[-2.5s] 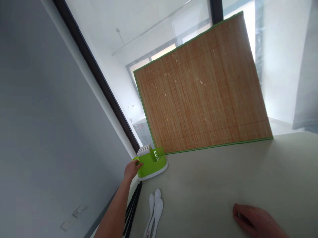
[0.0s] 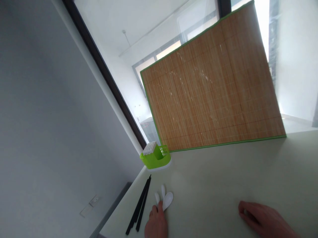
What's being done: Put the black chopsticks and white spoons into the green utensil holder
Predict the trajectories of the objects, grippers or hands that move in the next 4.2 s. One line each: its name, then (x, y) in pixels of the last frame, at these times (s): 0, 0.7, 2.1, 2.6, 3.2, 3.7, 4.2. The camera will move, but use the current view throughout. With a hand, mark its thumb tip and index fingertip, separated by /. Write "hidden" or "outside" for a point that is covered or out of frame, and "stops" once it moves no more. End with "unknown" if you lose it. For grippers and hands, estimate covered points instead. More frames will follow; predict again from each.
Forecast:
pair of black chopsticks: (138, 206) (138, 206) (138, 206) (146, 192) (145, 194) (174, 192) (231, 203)
pair of black chopsticks: (140, 206) (140, 206) (140, 206) (147, 192) (146, 194) (175, 192) (235, 203)
pair of black chopsticks: (143, 207) (143, 207) (143, 207) (147, 192) (147, 194) (176, 192) (239, 205)
white spoon: (158, 200) (225, 187) (262, 205) (267, 214) (267, 214) hidden hidden
white spoon: (163, 196) (233, 182) (272, 187) (268, 186) stops
white spoon: (167, 201) (240, 188) hidden hidden hidden (293, 207) (293, 207)
left hand: (159, 217)/(161, 204) (231, 200)/(232, 190) unknown
right hand: (243, 214)/(244, 218) (254, 192)/(260, 201) (259, 193)/(258, 190) (256, 194)/(252, 192) (255, 195)/(253, 193) (251, 198)/(248, 198) (247, 204)/(242, 203)

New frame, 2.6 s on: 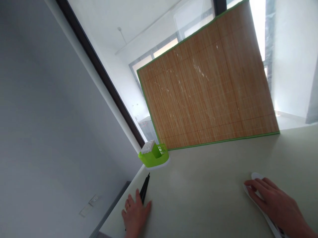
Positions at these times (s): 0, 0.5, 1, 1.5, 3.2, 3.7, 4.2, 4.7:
green utensil holder: (154, 156) (154, 156) (154, 156) (154, 156) (154, 156) (156, 156) (157, 157) (178, 157)
pair of black chopsticks: (144, 190) (143, 192) (172, 189) (227, 197) (227, 199) stops
pair of black chopsticks: (145, 190) (144, 192) (172, 189) (230, 197) (241, 200) (242, 202) stops
pair of black chopsticks: (146, 190) (145, 192) (173, 189) (234, 199) (243, 205) (245, 207) stops
left hand: (146, 200)/(137, 191) (137, 205)/(140, 203) (165, 208)/(168, 193) (218, 221)/(218, 200) outside/(274, 221) (158, 150)/(152, 142) (153, 149)/(146, 146) (175, 145)/(168, 141)
right hand: (249, 188)/(246, 186) (249, 189)/(247, 188) (245, 192)/(242, 192) (241, 197)/(237, 197) (254, 189)/(248, 182) (250, 189)/(246, 181) (249, 189)/(246, 184) (249, 188)/(245, 185)

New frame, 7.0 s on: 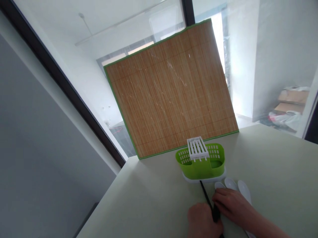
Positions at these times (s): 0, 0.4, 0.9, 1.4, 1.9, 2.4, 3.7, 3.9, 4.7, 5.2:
pair of black chopsticks: (210, 204) (212, 206) (209, 204) (205, 202) (202, 188) (203, 191) (186, 145) (185, 145) (187, 147) (188, 148)
pair of black chopsticks: (216, 213) (212, 208) (215, 214) (220, 223) stops
pair of black chopsticks: (217, 214) (214, 208) (217, 215) (224, 228) stops
left hand: (214, 217)/(211, 215) (207, 226)/(208, 218) unknown
right hand: (217, 201)/(217, 206) (217, 202)/(215, 206) (217, 195)/(214, 198) (218, 191)/(220, 196) (210, 207)/(206, 205) (209, 209)/(206, 210) (214, 204)/(214, 209) (213, 204)/(214, 209) (214, 205)/(215, 210) (217, 194)/(215, 198)

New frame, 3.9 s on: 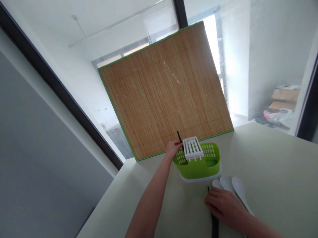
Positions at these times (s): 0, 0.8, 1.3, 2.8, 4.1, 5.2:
pair of black chopsticks: (214, 220) (214, 220) (214, 220) (196, 179) (190, 180) (182, 147)
left hand: (183, 144)/(182, 145) (185, 145)/(184, 147) (178, 169)/(178, 166) (197, 178)/(199, 178) (189, 179)/(189, 176) (182, 146)/(180, 148)
right hand: (209, 203)/(210, 208) (210, 204)/(211, 209) (213, 193)/(211, 196) (209, 203)/(201, 192) (213, 211)/(207, 208) (211, 211)/(209, 213)

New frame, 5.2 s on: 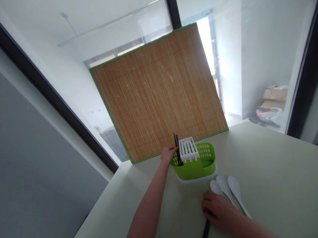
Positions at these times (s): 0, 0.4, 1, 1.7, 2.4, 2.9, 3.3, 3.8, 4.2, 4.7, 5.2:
pair of black chopsticks: (207, 227) (207, 227) (207, 227) (206, 211) (198, 192) (196, 185) (198, 185) (156, 143) (172, 148) (177, 150) (177, 150)
left hand: (178, 147)/(176, 150) (178, 145)/(177, 147) (168, 160)/(165, 156) (196, 226)/(198, 215) (200, 196)/(200, 195) (198, 184)/(198, 181) (199, 186)/(200, 185) (158, 141)/(156, 138) (172, 145)/(171, 145) (178, 148)/(176, 149) (163, 167)/(162, 165)
right hand: (208, 213)/(206, 215) (207, 212)/(206, 214) (209, 190)/(205, 191) (210, 188)/(206, 189) (207, 214)/(207, 211) (205, 203)/(206, 205) (206, 203)/(207, 206) (208, 203)/(202, 200) (209, 203)/(203, 202) (209, 204)/(203, 203) (212, 192)/(207, 194)

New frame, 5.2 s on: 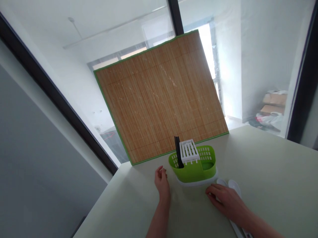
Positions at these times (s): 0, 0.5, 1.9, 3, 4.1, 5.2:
white spoon: (216, 191) (216, 191) (213, 202) (174, 156) stops
white spoon: (222, 183) (222, 183) (222, 183) (222, 183) (222, 183) (213, 197)
white spoon: (235, 188) (235, 188) (235, 188) hidden hidden (217, 196)
left hand: (163, 169)/(163, 167) (185, 185)/(186, 186) (212, 204)/(214, 209) (172, 153)/(171, 154) (193, 193)/(196, 187) (209, 196)/(209, 190)
right hand: (212, 195)/(208, 197) (216, 186)/(214, 178) (218, 201)/(211, 194) (219, 185)/(215, 183) (220, 183)/(220, 184) (218, 192)/(212, 184)

